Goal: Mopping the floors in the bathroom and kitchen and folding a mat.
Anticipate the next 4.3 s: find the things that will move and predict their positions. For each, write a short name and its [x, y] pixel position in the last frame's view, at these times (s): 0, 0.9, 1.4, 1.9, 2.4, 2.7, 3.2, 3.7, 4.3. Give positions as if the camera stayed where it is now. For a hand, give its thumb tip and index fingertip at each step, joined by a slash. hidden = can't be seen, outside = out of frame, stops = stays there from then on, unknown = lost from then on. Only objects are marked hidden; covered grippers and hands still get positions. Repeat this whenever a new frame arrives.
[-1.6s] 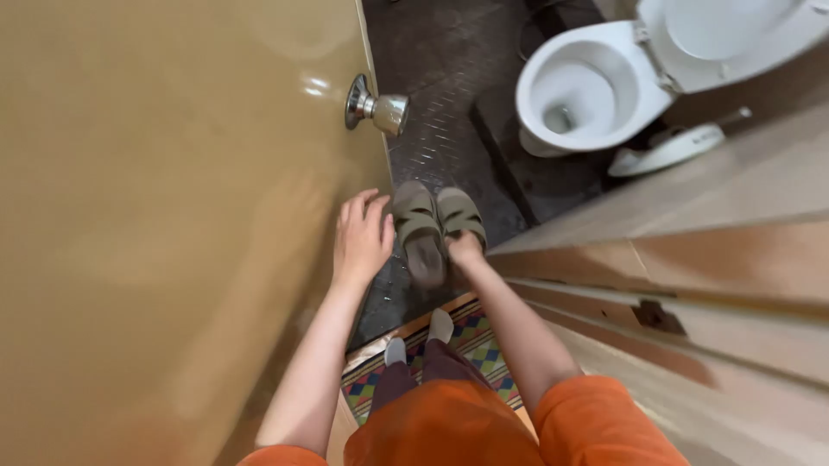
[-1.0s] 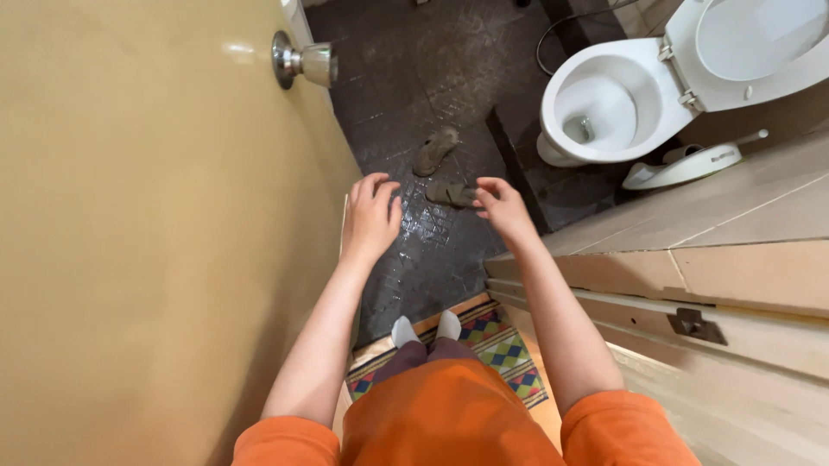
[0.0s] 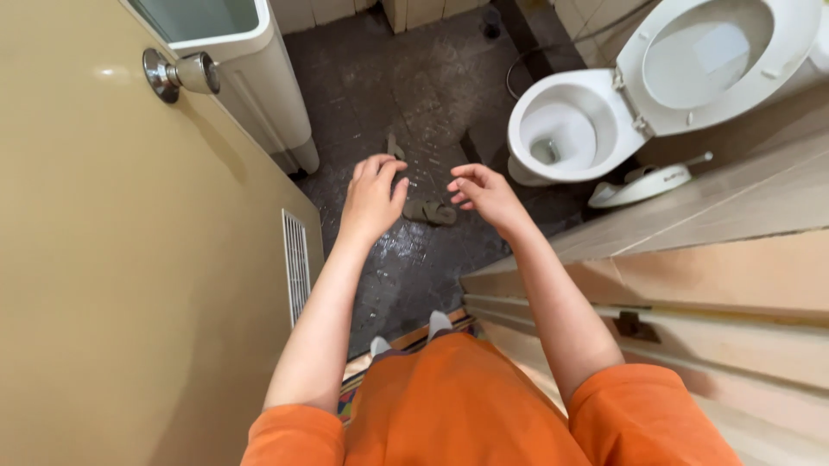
left hand: [405, 183]/[402, 169] [385, 74]/[383, 60] outside outside outside outside outside outside outside
right hand: [459, 182]/[452, 175] [429, 50]/[420, 45] outside outside outside outside outside outside outside

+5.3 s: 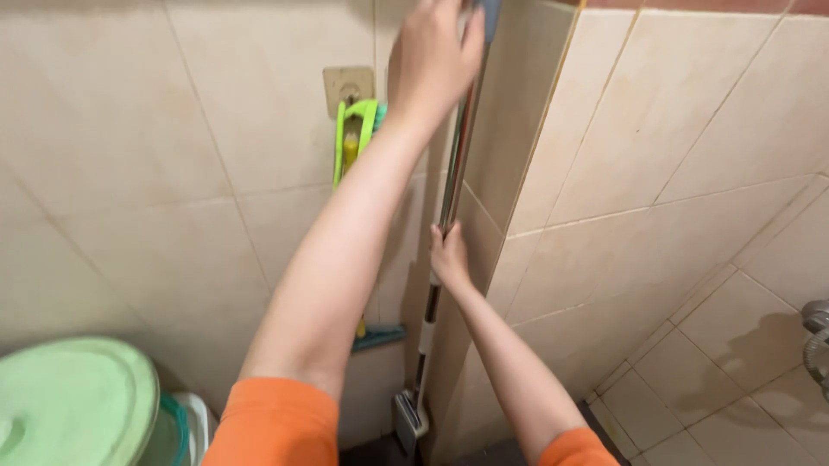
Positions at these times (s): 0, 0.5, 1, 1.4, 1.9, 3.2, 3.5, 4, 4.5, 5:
flat mop with metal handle: [438, 265] [435, 284] [439, 252] [433, 306] [502, 389] outside outside outside outside outside
right hand: [433, 226]/[442, 229] [433, 234]/[447, 241] [436, 216]/[451, 221] [423, 272]/[434, 276] [518, 332]/[521, 341] outside outside outside outside unknown

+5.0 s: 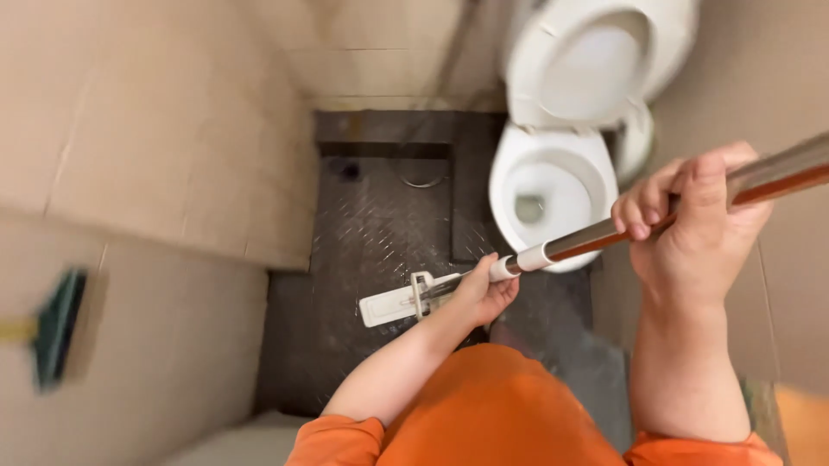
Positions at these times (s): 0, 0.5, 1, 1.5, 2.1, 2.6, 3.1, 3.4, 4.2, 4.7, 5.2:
flat mop with metal handle: [534, 258] [718, 413] outside outside outside outside outside outside outside outside outside
left hand: [494, 253]/[506, 263] [632, 358]/[621, 390] outside outside outside outside outside outside outside outside outside
right hand: [716, 164]/[701, 187] outside outside unknown

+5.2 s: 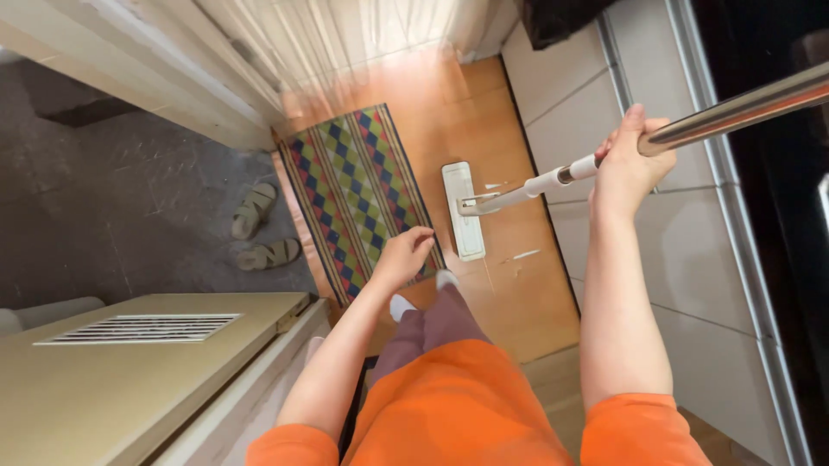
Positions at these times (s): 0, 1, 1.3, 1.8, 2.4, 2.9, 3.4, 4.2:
flat mop with metal handle: [584, 167] [723, 192] [726, 191] [668, 214] stops
colorful diamond-patterned mat: [359, 201] [359, 201] [359, 201] [359, 201] [359, 201] [362, 214] [373, 185] [368, 155]
left hand: [431, 241]/[430, 231] [570, 254]/[564, 248] [565, 253]/[559, 247] [469, 265]/[468, 264] [382, 297]/[384, 298] [352, 286]/[352, 287] [305, 199]/[305, 194] [273, 187]/[278, 179]
right hand: [639, 105]/[631, 133] [744, 180]/[753, 191] [747, 183]/[758, 203] [558, 233]/[566, 240] [463, 268]/[466, 270] [435, 266]/[443, 268] [441, 156]/[439, 157] [479, 119]/[474, 112]

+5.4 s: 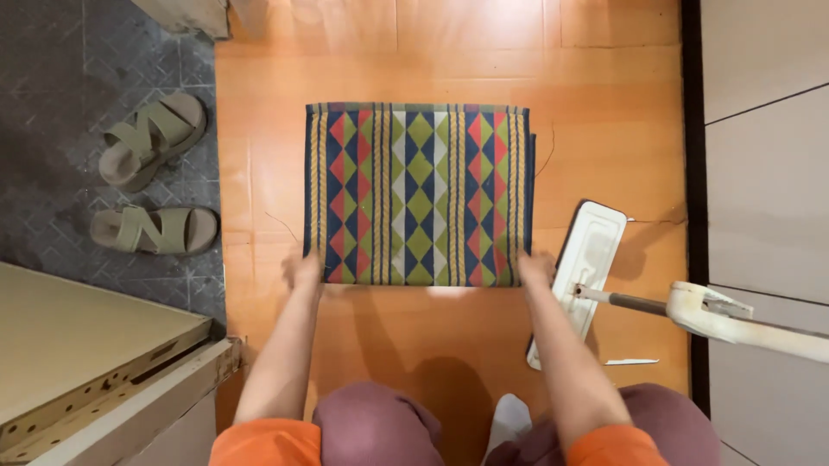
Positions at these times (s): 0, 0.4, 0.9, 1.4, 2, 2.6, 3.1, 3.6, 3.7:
flat mop with metal handle: [797, 343] [797, 343] [797, 343] [797, 343] [797, 343] [797, 343] [797, 343] outside outside
colorful diamond-patterned mat: [418, 194] [427, 191] [432, 161] [513, 227] outside outside stops
left hand: [319, 245]/[306, 256] [382, 227]/[379, 219] [463, 220]/[464, 207] [385, 231]/[384, 220] [379, 237]/[378, 229] [502, 217]/[498, 207] outside unknown
right hand: [519, 249]/[542, 252] [487, 223]/[492, 217] [474, 164]/[474, 160] [521, 141]/[517, 144] outside [707, 137]/[697, 111] unknown

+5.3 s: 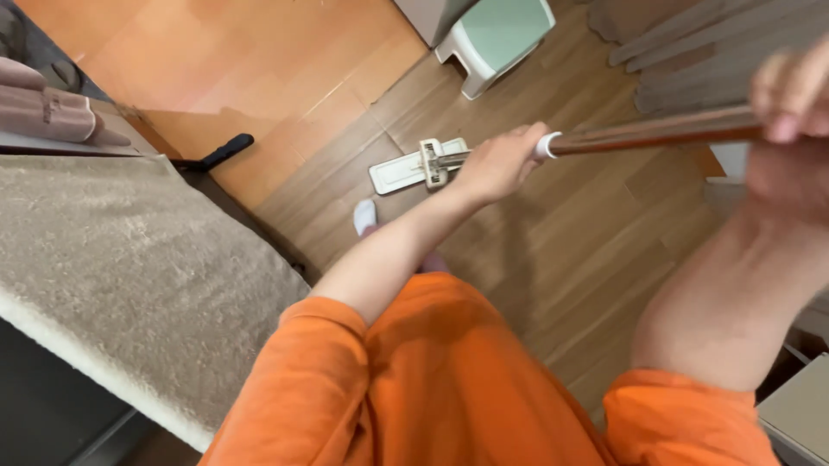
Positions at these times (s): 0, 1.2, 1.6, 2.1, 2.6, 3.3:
flat mop with metal handle: [544, 146] [541, 144] [683, 169] [566, 131] [563, 169] [558, 214]
left hand: [543, 158]/[541, 145] [522, 160]/[524, 155] [663, 176]/[666, 171] [540, 137]/[541, 141] [561, 171]/[564, 168] [495, 212]/[492, 193]
right hand: outside/[817, 146] outside outside outside unknown

